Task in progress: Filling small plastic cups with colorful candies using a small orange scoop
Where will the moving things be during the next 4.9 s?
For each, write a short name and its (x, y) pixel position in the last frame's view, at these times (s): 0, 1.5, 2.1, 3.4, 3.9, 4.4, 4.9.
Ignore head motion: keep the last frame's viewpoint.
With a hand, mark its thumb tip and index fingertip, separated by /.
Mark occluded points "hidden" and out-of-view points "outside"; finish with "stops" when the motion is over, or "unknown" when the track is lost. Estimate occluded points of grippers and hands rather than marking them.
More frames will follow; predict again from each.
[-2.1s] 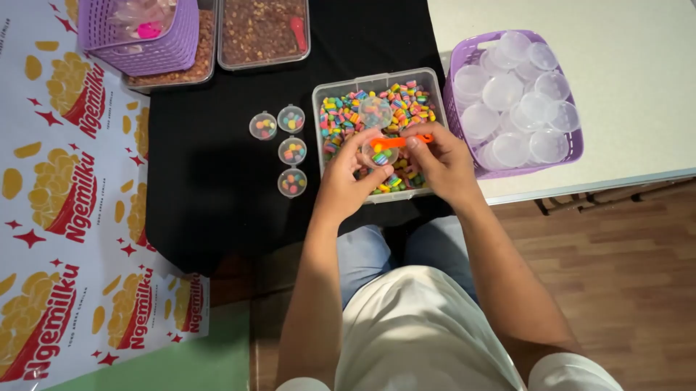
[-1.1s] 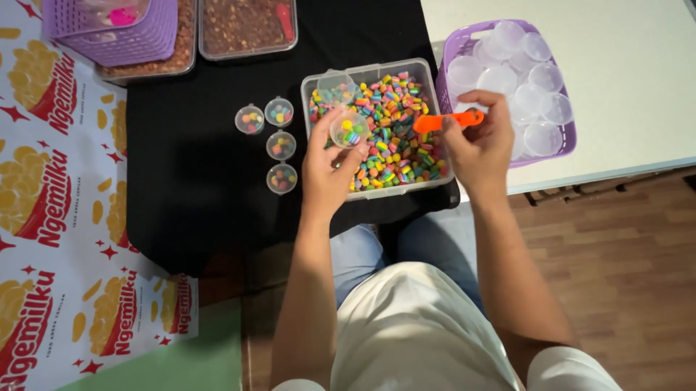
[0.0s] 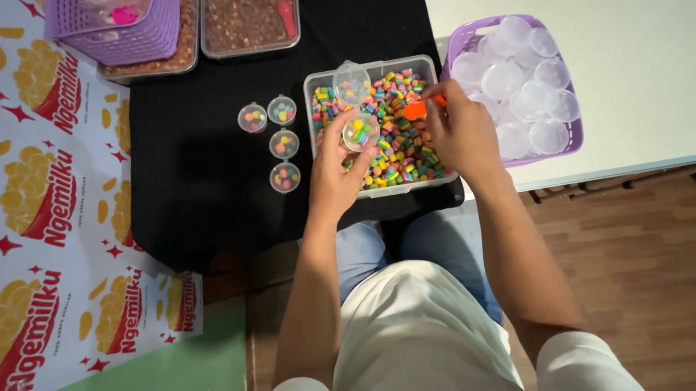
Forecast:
small orange scoop: (424, 106) (413, 119) (399, 143) (401, 127) (401, 126) (392, 122) (386, 122)
small clear lidded plastic cup: (361, 131) (357, 132) (357, 132) (357, 133) (358, 131) (350, 129) (346, 128)
left hand: (373, 149)/(351, 108) (371, 147)/(346, 108) (372, 149)/(348, 110) (373, 147)/(348, 109) (373, 147)/(348, 107) (364, 143)/(337, 105) (361, 143)/(332, 110)
right hand: (426, 108)/(420, 100) (418, 118)/(410, 112) (400, 143)/(392, 140) (405, 125)/(404, 120) (405, 117)/(401, 116) (396, 116)/(390, 118) (387, 119)/(381, 120)

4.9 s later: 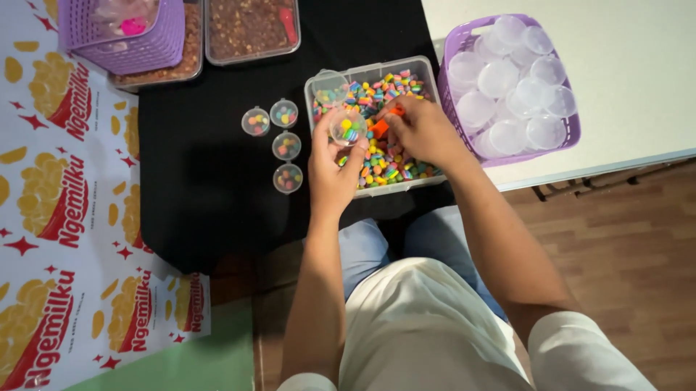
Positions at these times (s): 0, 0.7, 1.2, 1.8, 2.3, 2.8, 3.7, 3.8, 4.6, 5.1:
small orange scoop: (386, 122) (392, 119) (409, 119) (403, 130) (403, 134) (401, 135) (417, 129) (422, 131) (438, 131) (440, 136)
small clear lidded plastic cup: (347, 128) (345, 126) (367, 134) (377, 143) (379, 145) (381, 148) (369, 140) (370, 140) (364, 139) (365, 143)
left hand: (362, 142)/(333, 111) (361, 141)/(332, 108) (379, 149)/(355, 113) (392, 161)/(372, 119) (395, 161)/(376, 121) (391, 162)/(374, 125) (382, 155)/(360, 119) stops
right hand: (388, 118)/(382, 119) (397, 110)/(389, 112) (419, 113)/(409, 107) (412, 125)/(404, 120) (410, 130)/(402, 124) (409, 135)/(399, 128) (416, 135)/(410, 123) (423, 135)/(416, 125) (440, 140)/(437, 119) (445, 143)/(440, 125)

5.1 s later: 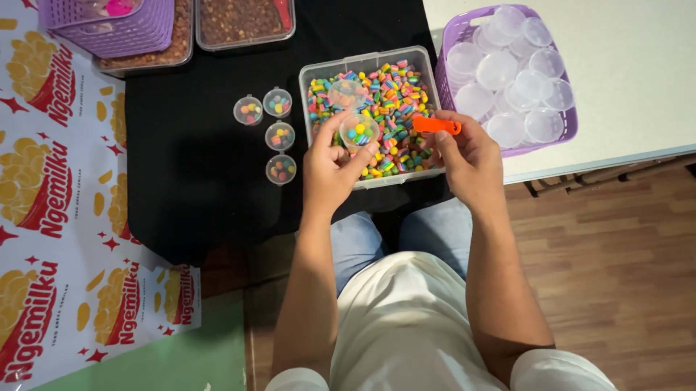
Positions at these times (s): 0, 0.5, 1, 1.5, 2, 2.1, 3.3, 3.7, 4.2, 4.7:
small orange scoop: (436, 126) (426, 138) (411, 141) (406, 133) (401, 134) (400, 130) (412, 114) (415, 108) (402, 113) (396, 122)
right hand: (441, 134)/(436, 115) (432, 138)/(421, 130) (414, 142)/(404, 138) (410, 133)/(403, 127) (408, 132)/(401, 136) (410, 128)/(400, 134) (425, 107)/(410, 105) (430, 101)/(414, 99) (418, 107)/(403, 102) (410, 115)/(397, 110)

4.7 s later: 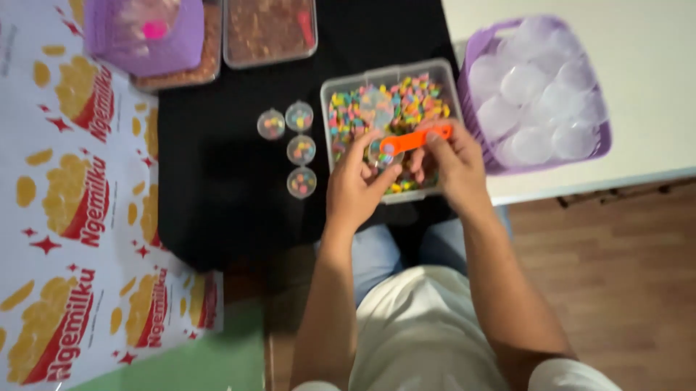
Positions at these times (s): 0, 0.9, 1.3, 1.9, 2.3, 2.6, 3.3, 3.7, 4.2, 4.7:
small orange scoop: (415, 139) (405, 144) (403, 149) (420, 140) (420, 152) stops
small clear lidded plastic cup: (383, 154) (385, 152) (386, 153) (385, 148) (409, 158) (388, 135) (403, 141) (401, 147) stops
left hand: (400, 169)/(378, 133) (399, 166)/(381, 125) (401, 166)/(380, 127) (400, 168)/(376, 132) (427, 182)/(409, 134) (395, 144)/(370, 110) (406, 156)/(398, 127) stops
right hand: (430, 134)/(417, 128) (419, 141)/(404, 135) (412, 149)/(401, 141) (417, 163)/(418, 143) (436, 128)/(443, 86) (406, 168)/(406, 125) (415, 154)/(416, 123) (408, 158)/(412, 128) stops

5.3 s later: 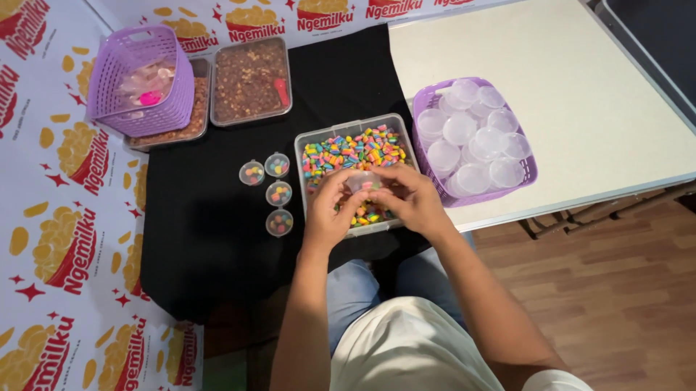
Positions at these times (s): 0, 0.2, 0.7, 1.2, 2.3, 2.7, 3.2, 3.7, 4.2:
small clear lidded plastic cup: (364, 182) (365, 184) (365, 184) (363, 182) (287, 178) (249, 206) (249, 202) stops
left hand: (369, 193)/(360, 172) (369, 192)/(362, 171) (370, 191)/(365, 173) (368, 193)/(361, 172) (304, 190)/(283, 178) (261, 215)/(241, 204) (260, 213)/(247, 201) (257, 217)/(244, 202) (264, 206)/(254, 194)
right hand: (372, 195)/(373, 167) (370, 193)/(371, 169) (373, 191)/(373, 170) (372, 193)/(373, 165) (364, 193)/(367, 161) (370, 191)/(369, 161) (369, 192)/(366, 165) (372, 191)/(368, 166) (413, 180)/(414, 158)

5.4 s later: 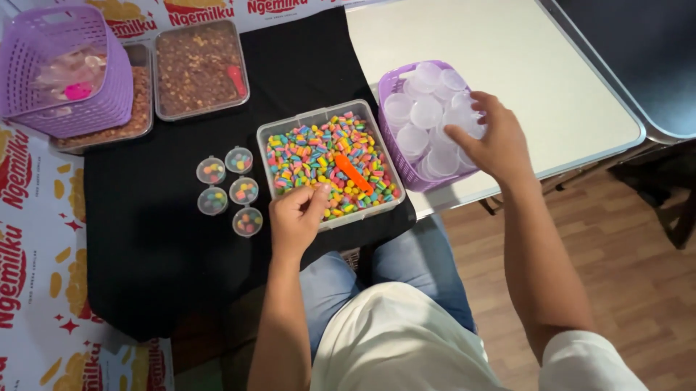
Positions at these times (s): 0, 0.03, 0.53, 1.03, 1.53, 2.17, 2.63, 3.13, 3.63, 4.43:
small orange scoop: (353, 174) (353, 174) (353, 174) (353, 174) (353, 174) (353, 174) (353, 174) (353, 174) (349, 167) (356, 113)
small clear lidded plastic cup: (460, 123) (460, 123) (395, 141) (337, 173) (331, 175) (330, 174) (337, 177) (340, 192) (297, 168) (285, 168)
left hand: (328, 187)/(327, 208) (329, 187)/(327, 209) (346, 192)/(327, 155) (340, 190)/(328, 158) (339, 188)/(327, 157) (336, 186)/(325, 156) (347, 196)/(332, 162) (353, 207)/(329, 159) (315, 177)/(274, 150) (293, 175)/(265, 153)
right hand: (450, 132)/(474, 98) (445, 134)/(472, 97) (383, 161)/(398, 116) (336, 192)/(337, 151) (334, 188)/(331, 162) (340, 179)/(333, 169) (357, 153)/(348, 157) (326, 137)/(325, 137) (351, 180)/(361, 167) (345, 110)/(352, 119)

